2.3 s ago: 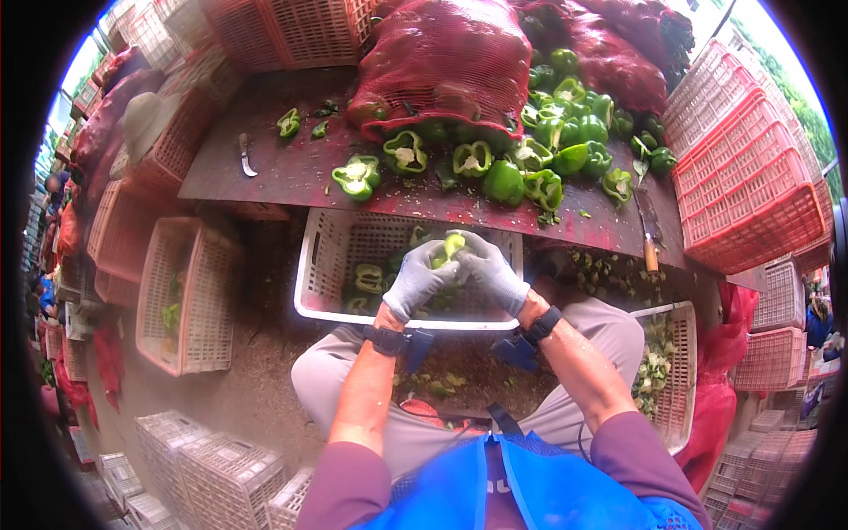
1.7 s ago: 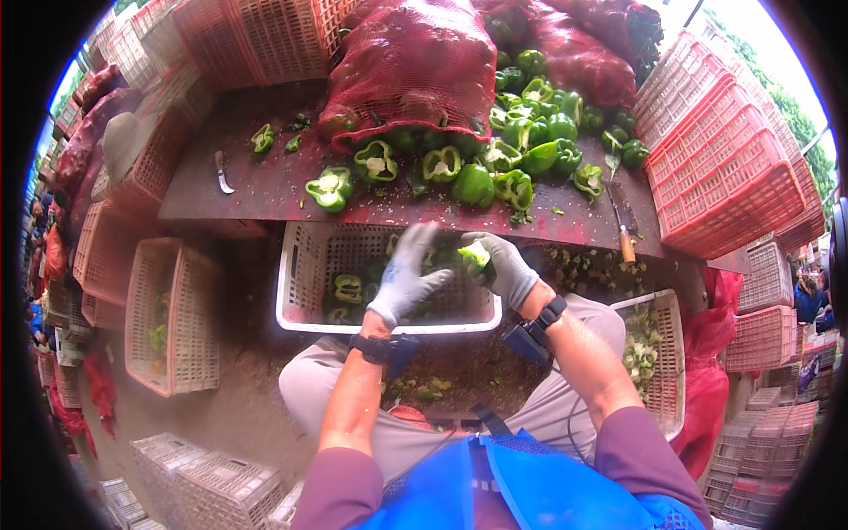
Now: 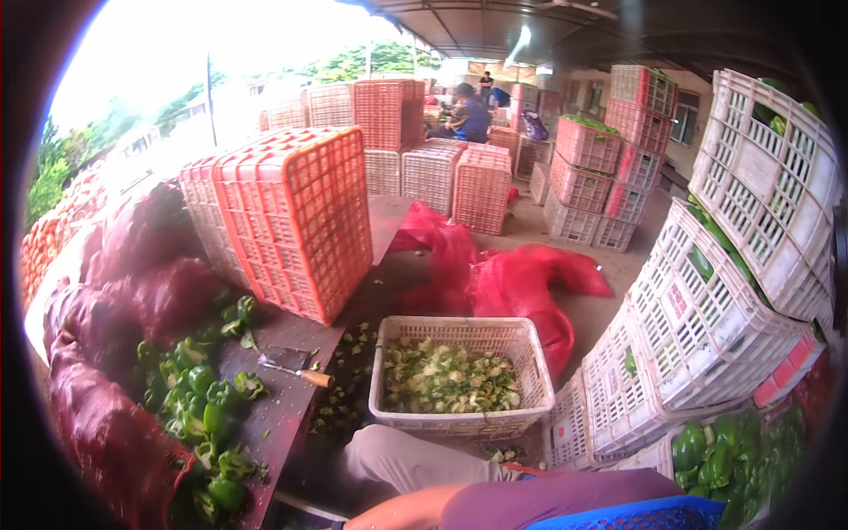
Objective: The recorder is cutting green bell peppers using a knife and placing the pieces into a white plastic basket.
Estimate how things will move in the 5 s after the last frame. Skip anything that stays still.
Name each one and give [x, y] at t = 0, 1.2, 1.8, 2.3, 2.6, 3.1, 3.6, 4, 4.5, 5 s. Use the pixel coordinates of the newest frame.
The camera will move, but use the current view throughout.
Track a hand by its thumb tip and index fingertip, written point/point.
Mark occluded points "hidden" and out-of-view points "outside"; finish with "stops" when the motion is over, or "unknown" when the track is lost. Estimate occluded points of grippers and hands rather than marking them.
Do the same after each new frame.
hollow green pepper half: [238, 465] [238, 465] [242, 438] outside hidden hidden hidden hidden hidden hidden
large green pepper half: [225, 496] [225, 496] [225, 496] [225, 496] [223, 494] [214, 485] outside outside outside outside
right hand: outside [359, 392]/[346, 377] [245, 428]/[239, 422] outside/[267, 519] [245, 496]/[211, 482] [218, 489]/[208, 472] outside outside outside outside

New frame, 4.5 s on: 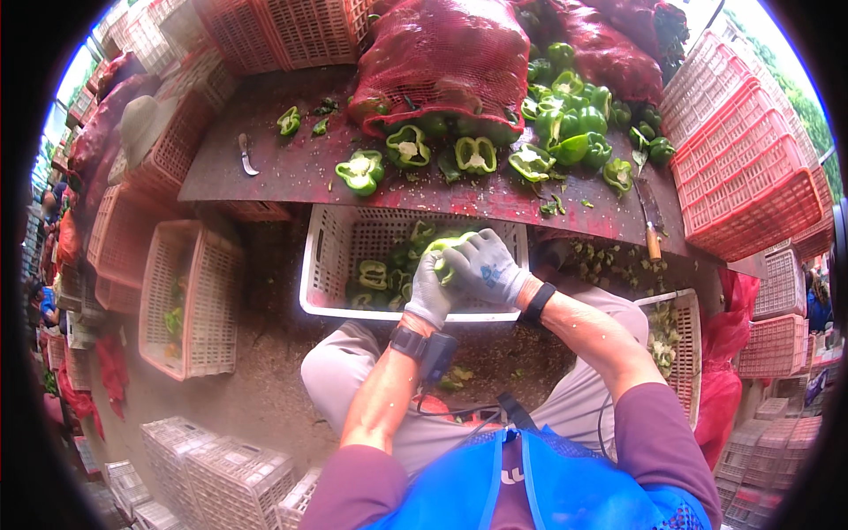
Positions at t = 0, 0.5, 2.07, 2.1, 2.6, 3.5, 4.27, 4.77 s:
green pepper half with core: [476, 155] [476, 155] [467, 250] [470, 252] [463, 263] hidden hidden hidden
green pepper half with core: [531, 163] [531, 163] [531, 163] [531, 163] [531, 163] [531, 163] [510, 187] [452, 273]
left hand: [436, 252]/[449, 244] [437, 236]/[418, 229] [457, 250]/[461, 238] [461, 252]/[465, 240] [433, 253]/[439, 249] [447, 217]/[448, 205] [405, 243]/[400, 223] [453, 266]/[443, 242]
right hand: [454, 277]/[448, 257] [471, 216]/[462, 222] [457, 289]/[449, 276] [456, 291]/[449, 278] [477, 248]/[477, 239] [631, 258]/[629, 247] [512, 183]/[514, 179] [453, 247]/[455, 247]

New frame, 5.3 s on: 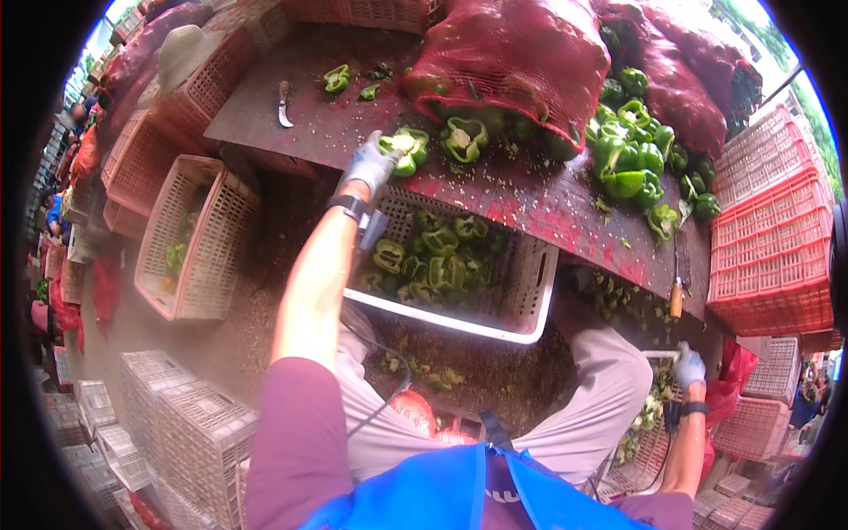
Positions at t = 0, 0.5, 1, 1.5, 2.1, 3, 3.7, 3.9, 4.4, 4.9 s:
large pepper half with white core: [404, 150] [454, 210] [502, 299] [513, 367] [492, 386] [498, 333] [448, 280] hidden hidden hidden
green pepper half with core: [462, 139] [462, 139] [462, 139] [462, 139] [462, 139] [462, 139] [462, 139] [462, 139] [456, 138] [526, 246]
left hand: [391, 149]/[367, 129] [445, 205]/[445, 187] [454, 278]/[460, 275] [467, 335]/[480, 341] [500, 356]/[507, 366] [491, 321]/[494, 303] [437, 276]/[426, 250] [436, 240]/[402, 204] [452, 168]/[458, 150] [491, 251]/[499, 246]
right hand: [673, 355]/[677, 347] [558, 257]/[559, 220] [509, 311]/[508, 274] [507, 370]/[500, 340] [501, 395]/[498, 375] [513, 326]/[519, 306] [573, 297]/[574, 275] [658, 329]/[663, 305] [661, 362]/[663, 347] [552, 257]/[552, 222]

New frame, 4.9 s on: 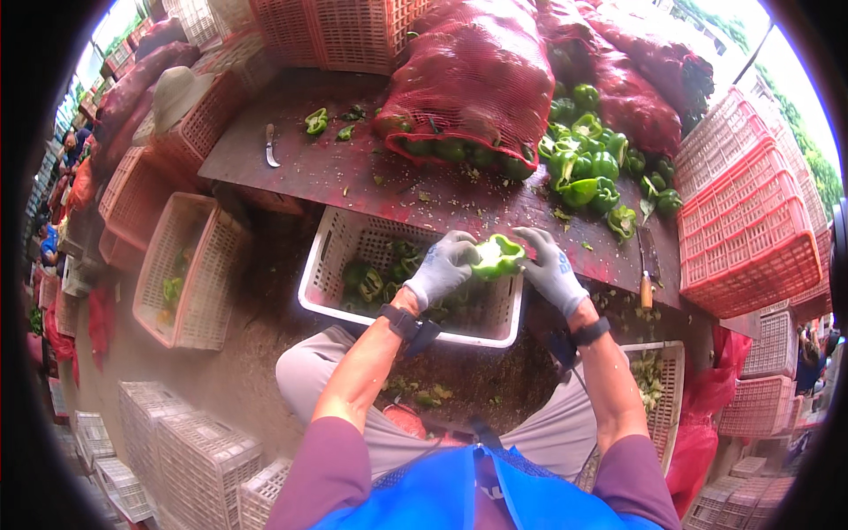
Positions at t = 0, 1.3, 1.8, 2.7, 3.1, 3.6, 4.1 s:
green pepper half with core: [496, 257] [483, 284] hidden hidden hidden hidden hidden
glossy green pepper half: [579, 192] [579, 192] [579, 192] [579, 192] [575, 199] [513, 234] [490, 277]
left hand: [466, 265]/[472, 259] [474, 266]/[481, 259] [475, 269]/[473, 262] [465, 297]/[462, 277] [470, 306]/[473, 299] [498, 222]/[508, 219] [481, 270]/[473, 259]
right hand: [520, 264]/[518, 234] [500, 270]/[498, 262] [486, 268]/[489, 261] [612, 272]/[613, 247] [575, 207]/[573, 197] [512, 262]/[518, 248] [490, 292]/[497, 271]

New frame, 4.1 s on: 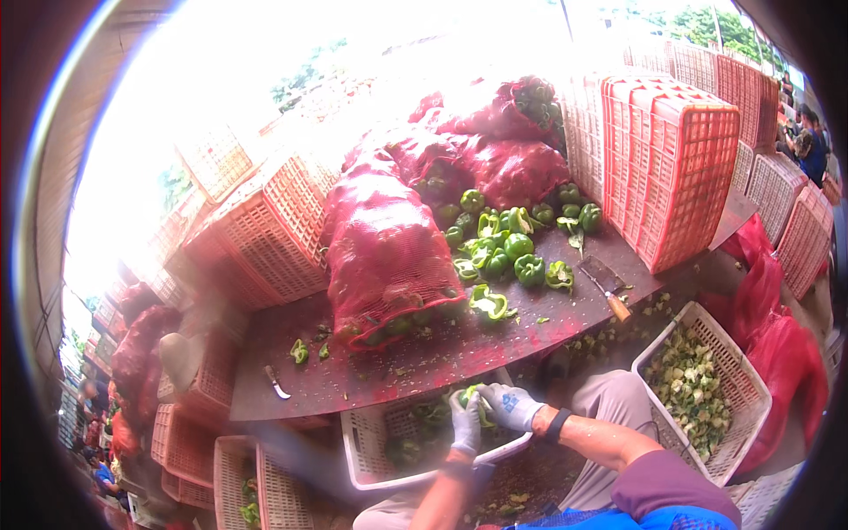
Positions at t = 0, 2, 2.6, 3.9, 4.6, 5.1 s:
green pepper half: [489, 306] [450, 391] [432, 401] hidden hidden hidden
small green pepper half: [559, 276] [559, 276] [559, 276] [551, 276] [446, 409] [455, 421]
left hand: [473, 397]/[464, 392] [440, 408]/[448, 400] [437, 398]/[424, 387] [478, 414]/[475, 403] [437, 395]/[449, 385] [454, 404]/[469, 403]
right hand: [484, 410]/[480, 392] [463, 395]/[454, 387] [448, 417]/[448, 403] [559, 291]/[555, 269] [463, 417]/[452, 407] [474, 439]/[467, 434]

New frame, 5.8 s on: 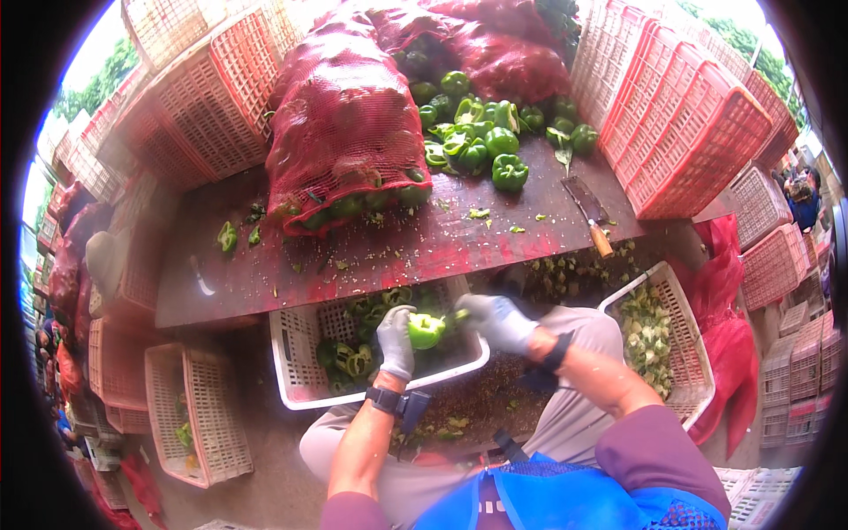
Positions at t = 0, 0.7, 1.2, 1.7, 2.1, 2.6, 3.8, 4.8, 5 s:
lobed green bell pepper: [509, 172] [509, 172] [421, 253] [389, 303] [379, 321] [378, 334] [378, 333] [366, 312] [379, 336]
left hand: [401, 315]/[409, 312] [422, 315]/[428, 311] [411, 293]/[378, 270] [384, 310]/[387, 294] [376, 322]/[372, 296] [363, 324]/[378, 307] [357, 319]/[364, 312] [366, 315]/[354, 304] [370, 317]/[383, 310]
right hand: [460, 321]/[460, 315] [523, 175]/[534, 162] [437, 263]/[416, 232] [394, 299]/[392, 284] [385, 295]/[384, 288] [379, 315]/[378, 304] [392, 325]/[400, 280] [379, 324]/[384, 318] [383, 330]/[383, 330]

